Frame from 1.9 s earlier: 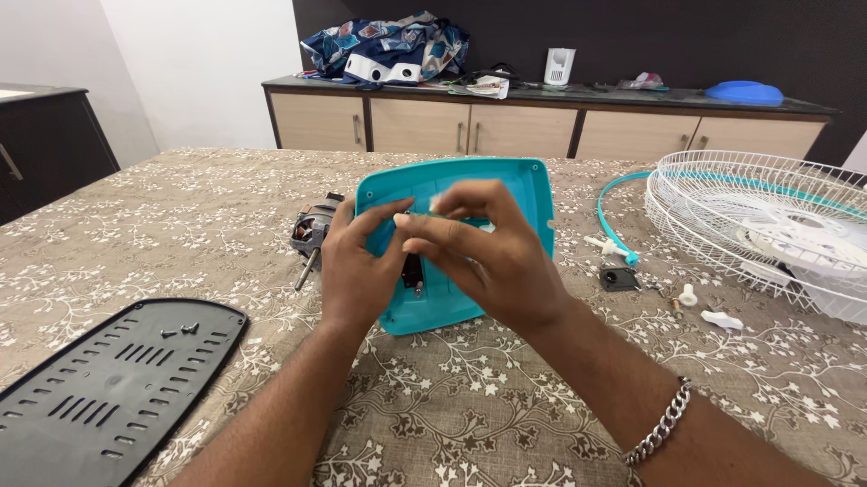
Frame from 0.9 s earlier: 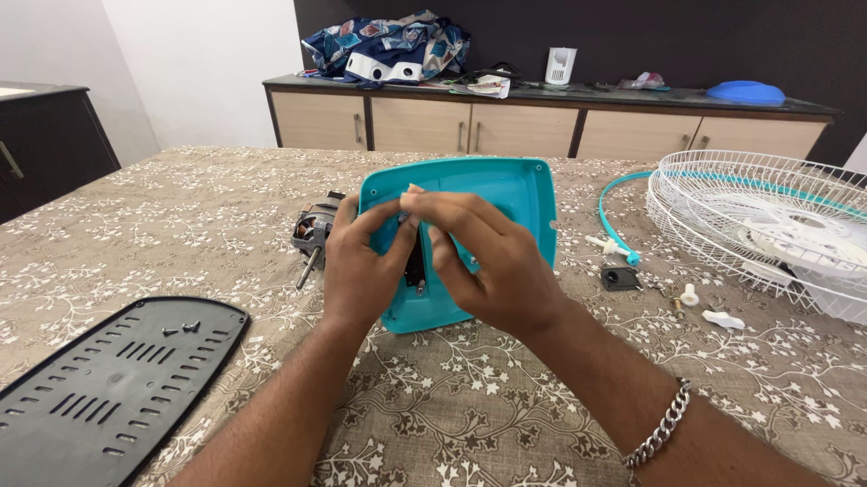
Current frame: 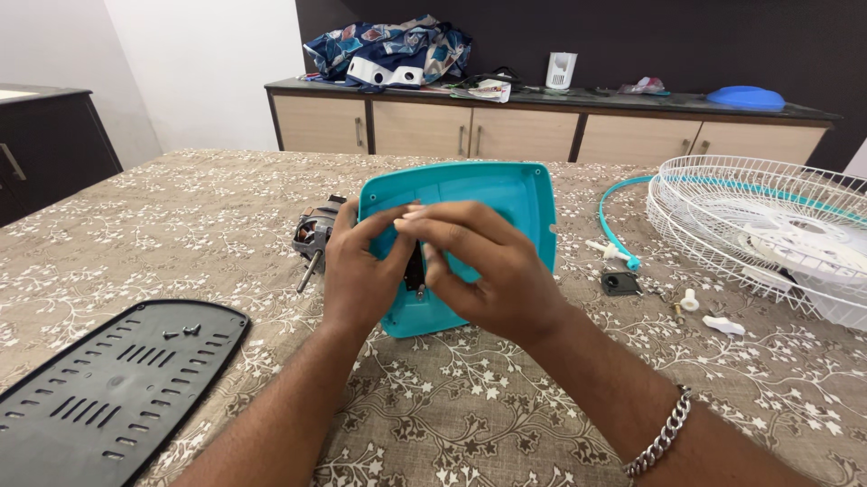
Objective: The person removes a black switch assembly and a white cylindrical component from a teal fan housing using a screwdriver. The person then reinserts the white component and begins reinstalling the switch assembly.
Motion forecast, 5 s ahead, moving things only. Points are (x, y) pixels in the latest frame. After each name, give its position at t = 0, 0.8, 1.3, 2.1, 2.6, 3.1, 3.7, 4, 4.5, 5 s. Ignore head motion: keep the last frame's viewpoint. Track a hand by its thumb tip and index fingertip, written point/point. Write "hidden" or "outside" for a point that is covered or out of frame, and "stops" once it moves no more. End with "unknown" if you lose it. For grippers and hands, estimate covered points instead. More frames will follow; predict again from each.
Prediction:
green-handled screwdriver: hidden (425, 218) (474, 181) (450, 271) (453, 279) (460, 278) (461, 285) (460, 285) (509, 242) (518, 249)
left hand: (412, 229)/(413, 201) (415, 228)/(412, 207) (430, 223)/(415, 215) (283, 234)/(265, 221) (211, 354)/(202, 354) (170, 336)/(144, 312) (183, 320)/(179, 314) (180, 311)/(178, 305) (215, 236)/(188, 226) (422, 259)/(421, 259)
right hand: (429, 250)/(405, 226) (444, 238)/(424, 207) (459, 193)/(469, 159) (431, 280)/(425, 254) (440, 289)/(433, 268) (446, 285)/(439, 268) (444, 295)/(439, 275) (445, 292)/(442, 272) (490, 243)/(499, 232) (488, 241)/(491, 243)

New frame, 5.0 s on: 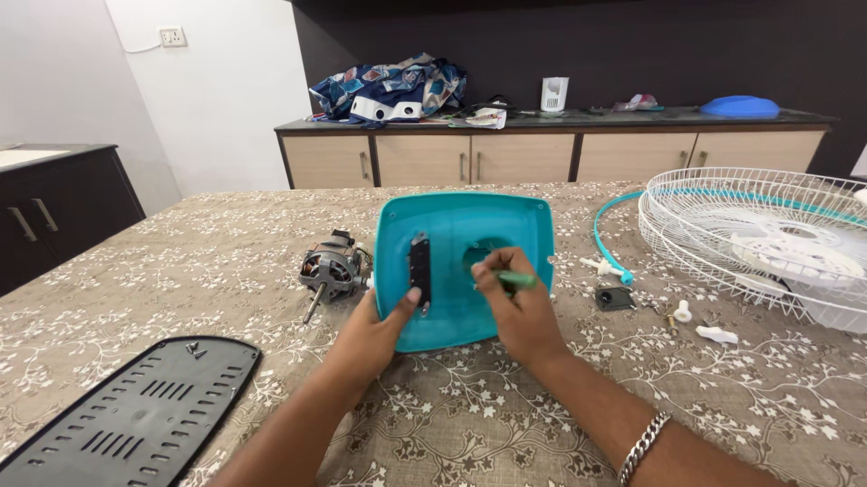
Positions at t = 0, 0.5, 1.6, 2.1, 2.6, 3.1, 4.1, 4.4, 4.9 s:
teal fan base housing: (463, 269) (462, 237) (451, 228) (449, 230) (440, 234) (439, 235) (450, 234) (459, 239) (464, 245)
green-handled screwdriver: (507, 276) (498, 298) (477, 307) (469, 315) (462, 309) (399, 310) (447, 324) (452, 329) (457, 325)
left hand: (417, 291)/(418, 290) (427, 268)/(426, 272) (428, 276)/(431, 267) (433, 284)/(425, 272) (422, 281)/(421, 274) (419, 290)/(414, 283) (366, 270)/(422, 278) (377, 270)/(425, 276) (383, 272)/(427, 274)
right hand: (478, 271)/(482, 272) (473, 283)/(479, 284) (453, 293)/(472, 297) (441, 301)/(464, 300) (429, 304)/(449, 302) (432, 282)/(415, 301) (441, 302)/(423, 313) (446, 305)/(439, 313) (453, 303)/(443, 315)

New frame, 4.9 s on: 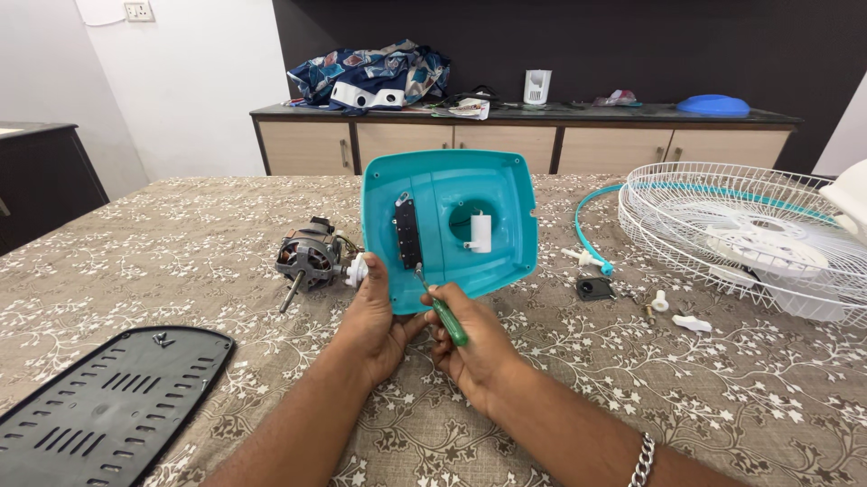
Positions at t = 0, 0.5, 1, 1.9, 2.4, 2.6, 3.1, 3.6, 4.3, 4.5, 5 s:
green-handled screwdriver: (442, 311) (443, 314) (450, 303) (444, 313) (459, 318) (445, 326) (436, 287) (466, 310) (468, 313) (469, 315) (460, 283)
left hand: (366, 256)/(412, 259) (370, 260)/(410, 258) (383, 262)/(414, 263) (385, 261)/(411, 260) (388, 262)/(415, 261) (380, 261)/(409, 260) (386, 263)/(404, 252) (385, 265)/(410, 255) (388, 264)/(410, 253) stops

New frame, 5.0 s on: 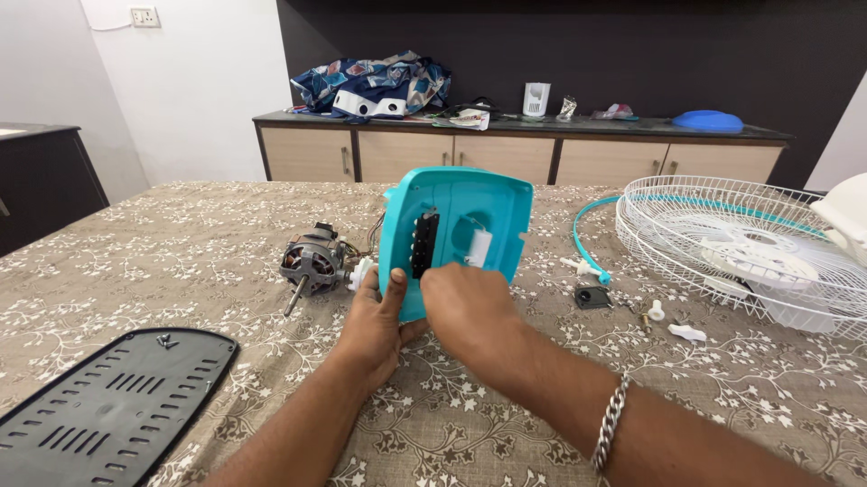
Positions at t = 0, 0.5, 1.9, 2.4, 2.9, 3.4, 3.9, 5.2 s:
teal fan base housing: (454, 243) (440, 234) (424, 218) (435, 225) (440, 228) (445, 242) stops
green-handled screwdriver: (460, 290) (452, 260) (469, 289) (469, 302) (472, 300) (476, 307) (457, 318) (436, 290)
left hand: (398, 268)/(406, 261) (365, 255)/(407, 260) (419, 285)/(415, 262) (424, 281)/(431, 273) (425, 280)/(435, 270) (428, 291)/(422, 272) (371, 258)/(411, 265) (371, 255)/(408, 256)
right hand: (441, 304)/(445, 304) (455, 282)/(451, 255) (447, 280)/(466, 287) (443, 294)/(466, 299) (445, 292)/(466, 296) (444, 295)/(455, 296) (461, 294)/(436, 299) (446, 299)/(446, 293)

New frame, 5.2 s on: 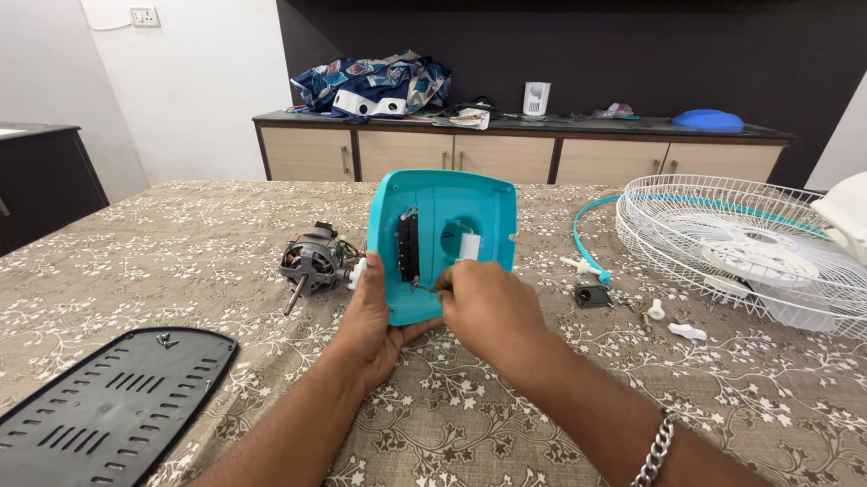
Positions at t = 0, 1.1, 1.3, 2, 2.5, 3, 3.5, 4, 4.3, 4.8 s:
green-handled screwdriver: (433, 288) (429, 288) (430, 301) (433, 343) (446, 331) (445, 329) (447, 335) (438, 295) stops
left hand: (367, 254)/(405, 255) (374, 257)/(409, 258) (375, 257)/(412, 257) (372, 257)/(416, 270) (360, 252)/(422, 267) (354, 257)/(419, 268) (359, 257)/(422, 266) (372, 261)/(409, 258) (374, 261)/(410, 258) (364, 258)/(399, 255)
right hand: (443, 297)/(443, 291) (439, 299)/(435, 293) (439, 303)/(430, 297) (427, 304)/(417, 323) (430, 294)/(412, 309) (429, 292)/(409, 310) (429, 295)/(410, 312) (438, 308)/(442, 305) (427, 299)/(443, 313) (426, 299)/(437, 293)

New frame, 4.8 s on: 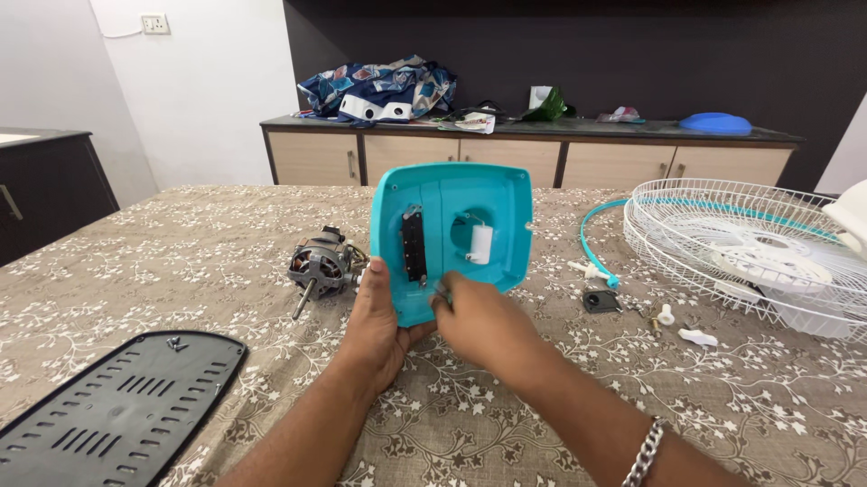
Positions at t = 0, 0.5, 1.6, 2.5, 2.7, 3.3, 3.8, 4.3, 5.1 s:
teal fan base housing: (451, 241) (465, 246) (467, 253) stops
green-handled screwdriver: (444, 295) (459, 286) (459, 277) (460, 283) (463, 287) (460, 293) (451, 297) (463, 292) (453, 299)
left hand: (375, 260)/(408, 256) (389, 259)/(425, 267) (390, 264)/(430, 265) (394, 266)/(421, 277) (396, 263)/(422, 281) (398, 264)/(404, 272) (388, 265)/(398, 270) (417, 301)/(393, 266) (417, 302)/(397, 265)

